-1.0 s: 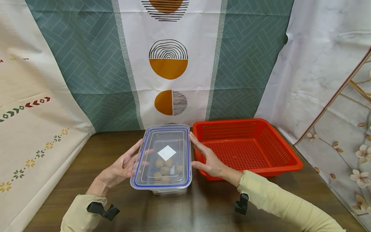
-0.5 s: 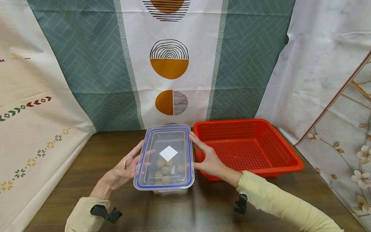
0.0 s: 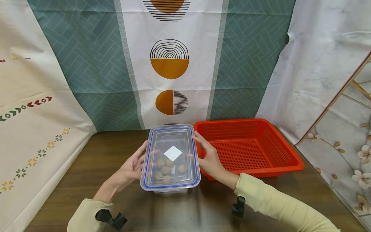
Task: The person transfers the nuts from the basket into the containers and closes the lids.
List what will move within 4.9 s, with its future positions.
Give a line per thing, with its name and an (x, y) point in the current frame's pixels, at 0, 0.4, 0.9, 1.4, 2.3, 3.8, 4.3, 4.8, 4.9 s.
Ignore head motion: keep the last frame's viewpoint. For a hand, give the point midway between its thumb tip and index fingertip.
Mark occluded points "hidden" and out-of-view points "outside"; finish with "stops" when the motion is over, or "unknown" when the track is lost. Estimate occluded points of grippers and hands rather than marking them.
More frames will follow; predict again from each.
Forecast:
clear plastic lid with blue seal: (171, 157) (170, 156) (169, 161) (172, 155) (168, 145) (169, 146) (168, 149) stops
left hand: (146, 157) (150, 151) (145, 150) (145, 151) (146, 151) (148, 147) (148, 151) stops

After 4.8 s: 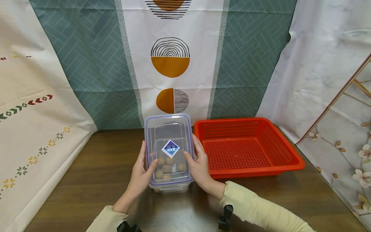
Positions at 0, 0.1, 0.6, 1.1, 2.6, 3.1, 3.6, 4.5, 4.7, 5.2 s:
clear plastic lid with blue seal: (169, 149) (169, 149) (168, 151) (168, 155) (170, 158) stops
left hand: (149, 151) (149, 151) (148, 151) (149, 153) (153, 157) (154, 156) (153, 159) stops
right hand: (186, 143) (185, 143) (184, 146) (184, 151) (185, 153) (185, 152) (185, 155) stops

